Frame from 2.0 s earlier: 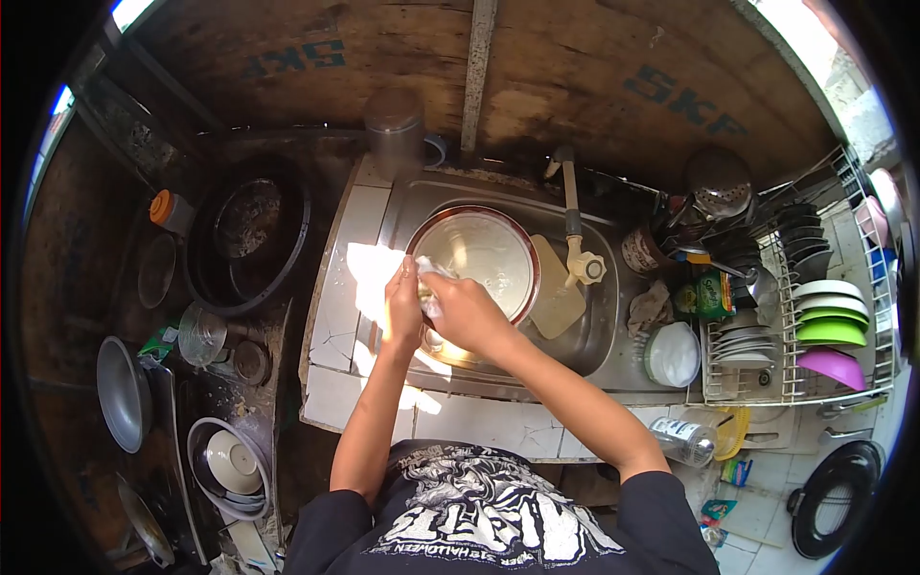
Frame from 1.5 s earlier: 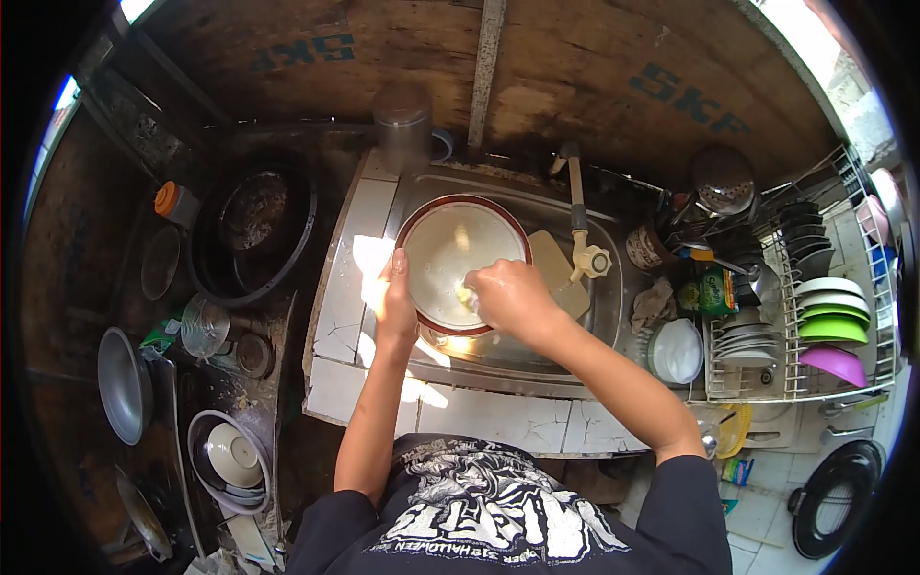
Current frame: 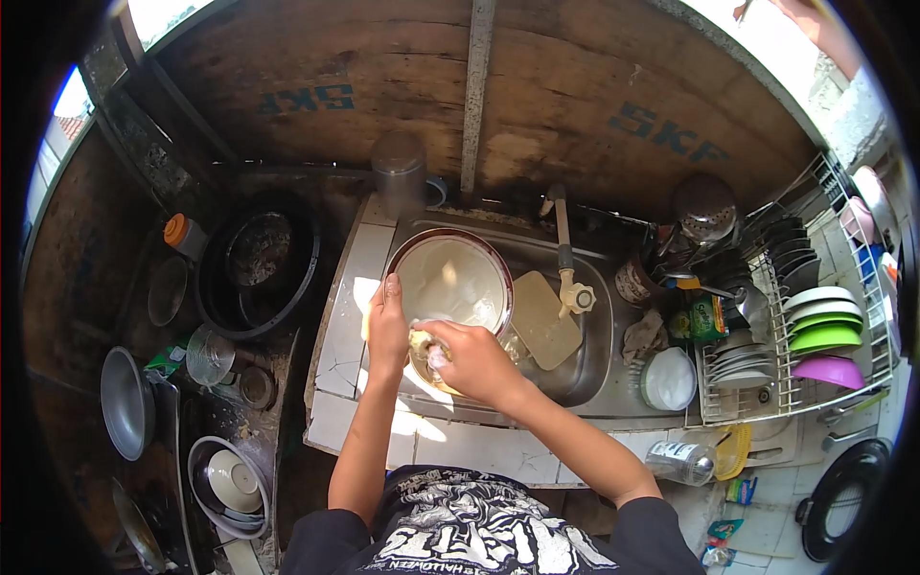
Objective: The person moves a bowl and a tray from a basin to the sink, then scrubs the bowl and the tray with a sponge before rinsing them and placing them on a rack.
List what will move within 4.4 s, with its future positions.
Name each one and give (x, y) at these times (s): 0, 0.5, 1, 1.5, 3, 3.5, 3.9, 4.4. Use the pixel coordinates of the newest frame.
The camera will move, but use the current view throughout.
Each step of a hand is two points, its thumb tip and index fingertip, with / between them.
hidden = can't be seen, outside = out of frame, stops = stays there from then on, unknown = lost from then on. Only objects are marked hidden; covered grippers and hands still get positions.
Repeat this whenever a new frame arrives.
cream bowl with brown rim: (448, 290) (483, 317) (461, 307) (492, 309) (491, 263) (493, 272) (488, 278) (466, 272)
soapy yellow sponge: (425, 346) (440, 300) (531, 306) (541, 321) (555, 264) (524, 282) (505, 275) (530, 274)
left hand: (391, 276)/(401, 274) (421, 298)/(440, 298) (411, 283)/(426, 280) (481, 335)/(471, 297) (432, 258)/(453, 249) (444, 270)/(461, 259) (449, 275)/(463, 266) (404, 270)/(431, 256)
right hand: (442, 359)/(425, 335) (459, 325)/(447, 308) (526, 305)/(527, 299) (526, 300)/(522, 299) (545, 254)/(547, 235) (519, 275)/(525, 245) (519, 267)/(521, 234) (518, 256)/(522, 229)

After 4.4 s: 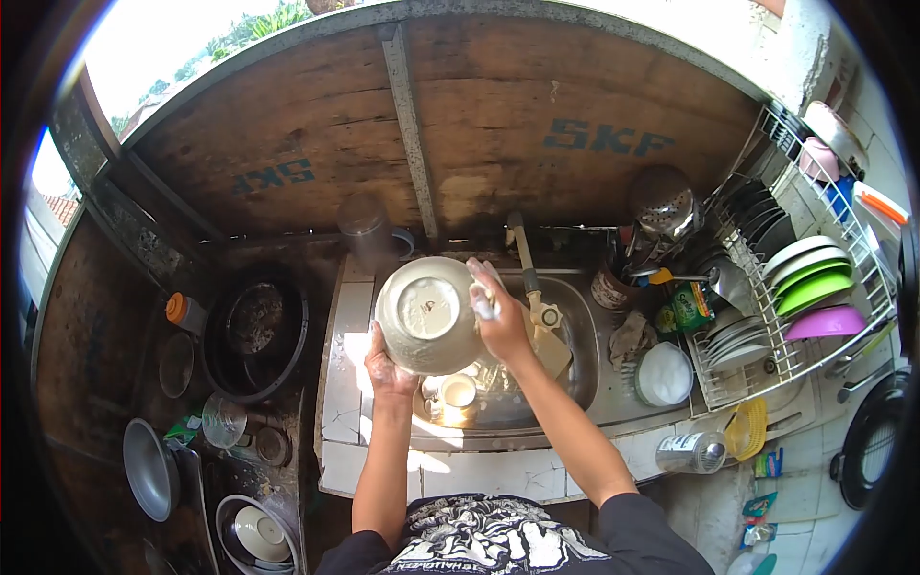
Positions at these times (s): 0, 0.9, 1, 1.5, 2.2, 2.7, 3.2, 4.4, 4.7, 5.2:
cream bowl with brown rim: (430, 313) (444, 331) (439, 335) (494, 358) (542, 350) (535, 348) (530, 353) (554, 359) (534, 342) (488, 331)
soapy yellow sponge: (484, 305) (469, 309) (458, 327) (673, 376) stops
left hand: (374, 321)/(397, 304) (400, 328)/(419, 318) (397, 326)/(418, 318) (461, 340)/(476, 335) (506, 329)/(522, 330) (529, 347)/(505, 327) (530, 352)/(512, 328) (522, 339)/(524, 338) (495, 314)/(505, 326) (452, 307)/(460, 312)
right hand: (467, 291)/(467, 266) (467, 320)/(457, 286) (467, 342)/(459, 312) (672, 364)/(673, 362) (570, 331)/(572, 333) (555, 338)/(569, 329) (539, 344)/(547, 328) (593, 352)/(576, 347) (578, 339)/(557, 334) (534, 327)/(526, 324)

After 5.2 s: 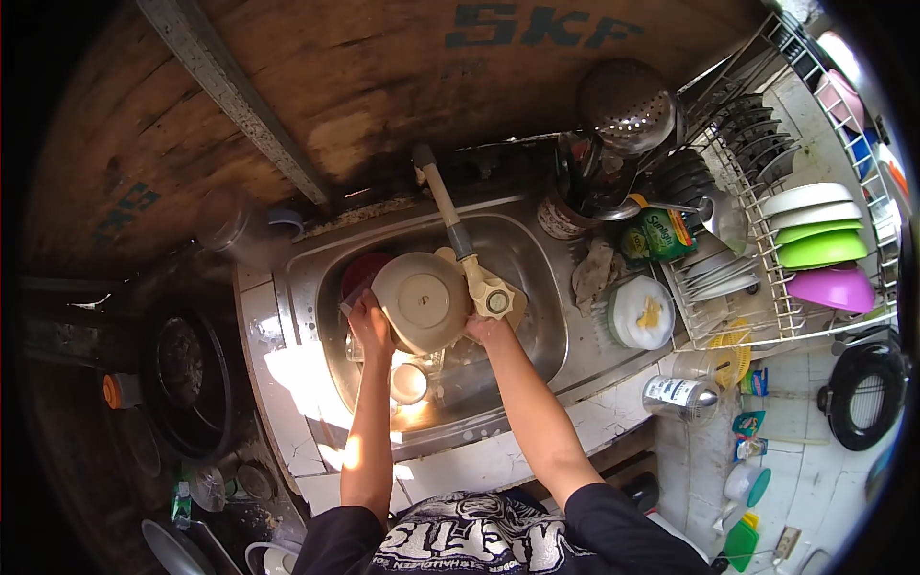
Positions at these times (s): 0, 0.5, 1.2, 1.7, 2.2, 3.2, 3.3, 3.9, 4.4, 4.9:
cream bowl with brown rim: (421, 302) (509, 341) (514, 345) (527, 310) (468, 323) (562, 315) (543, 321) (478, 310) (476, 325) (436, 352)
left hand: (368, 290)/(381, 290) (462, 301)/(467, 303) (477, 319)/(484, 313) (486, 296)/(493, 284) (428, 316)/(436, 303) (477, 317)/(480, 312) (483, 324)/(487, 314) (449, 329)/(452, 309) (445, 346)/(450, 325) (396, 333)/(385, 284)
right hand: (476, 280)/(465, 277) (552, 326)/(539, 322) (513, 391)/(518, 383) (561, 315)/(575, 288) (496, 323)/(492, 317) (596, 322)/(599, 300) (580, 324)/(579, 308) (497, 311)/(515, 281) (483, 336)/(482, 317) (534, 387)/(534, 371)

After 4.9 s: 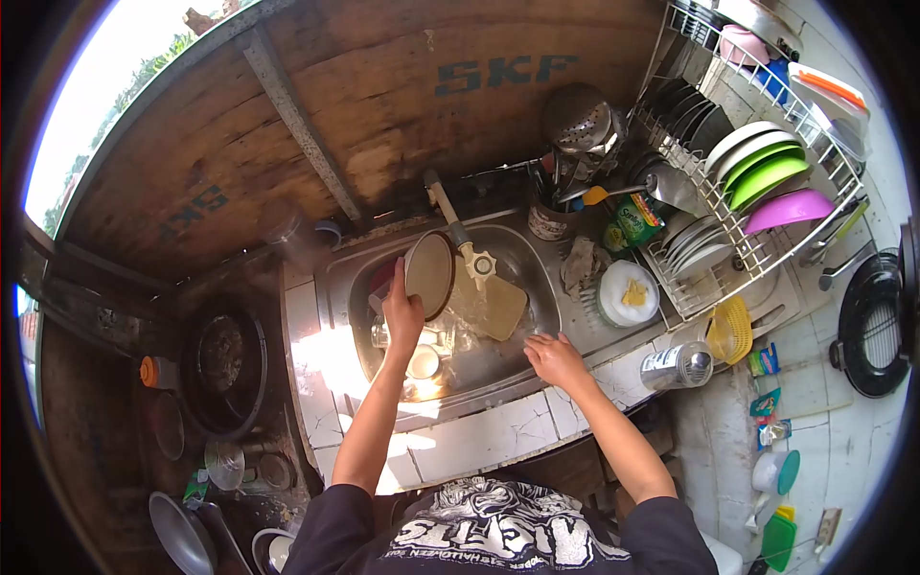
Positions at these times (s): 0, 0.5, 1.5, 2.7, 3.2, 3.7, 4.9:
cream bowl with brown rim: (428, 276) (330, 260) outside outside outside stops
cream rectangular tray: (482, 299) (482, 299) (482, 299) (482, 299) (482, 299) (482, 299) (430, 287)
left hand: (410, 299)/(402, 259) (307, 335)/(284, 294) outside outside outside (313, 488)/(300, 474) (431, 326)/(409, 309)
right hand: (527, 352)/(528, 342) (529, 361)/(527, 353) (431, 392)/(429, 386) (368, 409)/(367, 402) (464, 389)/(461, 384) (527, 340)/(525, 339) (459, 324)/(453, 320)

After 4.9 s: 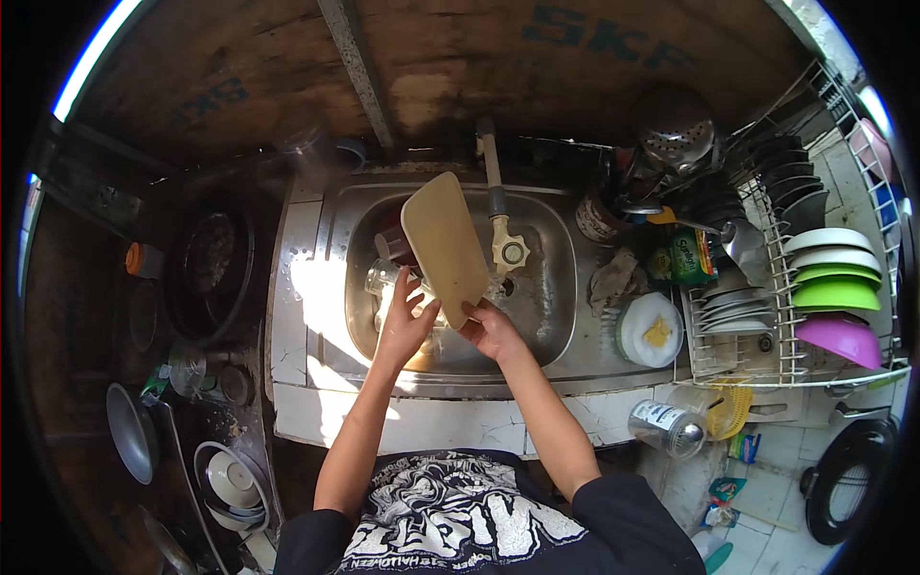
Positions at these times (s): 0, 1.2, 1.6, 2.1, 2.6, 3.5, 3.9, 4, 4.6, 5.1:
soapy yellow sponge: (657, 332) hidden (664, 329) (666, 336) (666, 334) (366, 340) (332, 371) (329, 356) (340, 302) (347, 384)
cream rectangular tray: (446, 249) (376, 331) (377, 334) (375, 336) (375, 338) (369, 338) (360, 332) (372, 338) (372, 354) (362, 309)
left hand: (432, 301)/(413, 271) (338, 355)/(329, 325) (341, 357)/(333, 327) (340, 360)/(329, 330) (340, 362)/(330, 331) (329, 354)/(341, 355) (322, 349)/(336, 357) (330, 352)/(344, 357) (327, 368)/(328, 339) (315, 331)/(314, 307)
right hand: (464, 301)/(459, 293) (662, 321)/(667, 317) (679, 312)/(669, 312) (676, 315)/(668, 318) (678, 320)/(670, 318) (392, 361)/(366, 344) (364, 367)/(345, 353) (355, 357)/(344, 347) (369, 311)/(365, 295) (395, 389)/(362, 381)

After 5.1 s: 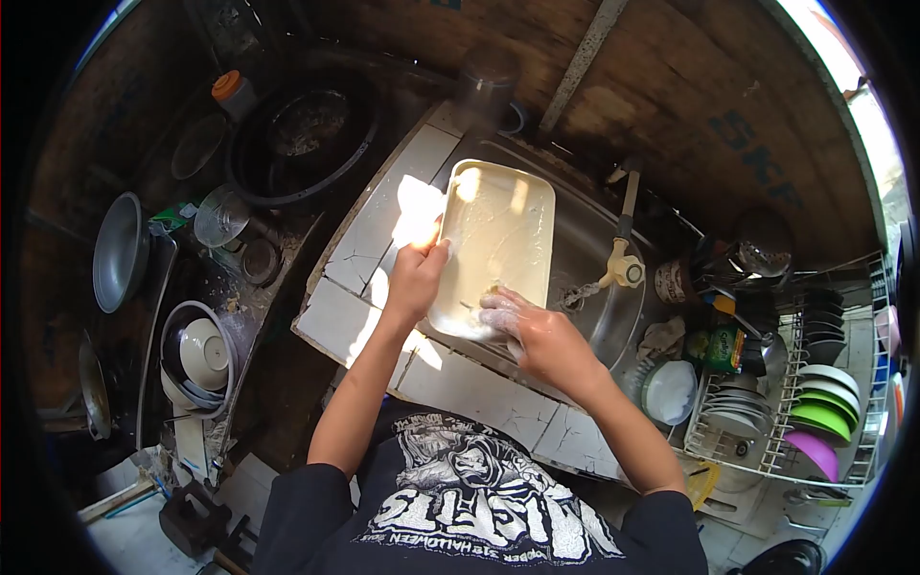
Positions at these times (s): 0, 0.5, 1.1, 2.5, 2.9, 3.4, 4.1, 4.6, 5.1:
soapy yellow sponge: (496, 309) (516, 273) (518, 274) (491, 276) (512, 263) (516, 236) (533, 321) (553, 261) (584, 271)
cream rectangular tray: (492, 252) (499, 264) (491, 261) (519, 288) (532, 295) (516, 298) (513, 262) (537, 275) (539, 273)
left hand: (445, 246)/(448, 225) (451, 257)/(452, 230) (445, 257)/(448, 224) (473, 277)/(476, 241) (485, 283)/(488, 247) (469, 286)/(474, 251) (471, 251)/(471, 217) (499, 258)/(500, 226) (492, 262)/(488, 230)
right hand: (513, 336)/(487, 315) (519, 302)/(502, 286) (517, 299)/(513, 283) (497, 288)/(506, 266) (521, 276)/(523, 247) (517, 250)/(528, 230) (536, 331)/(545, 304) (553, 282)/(561, 256) (591, 286)/(596, 261)

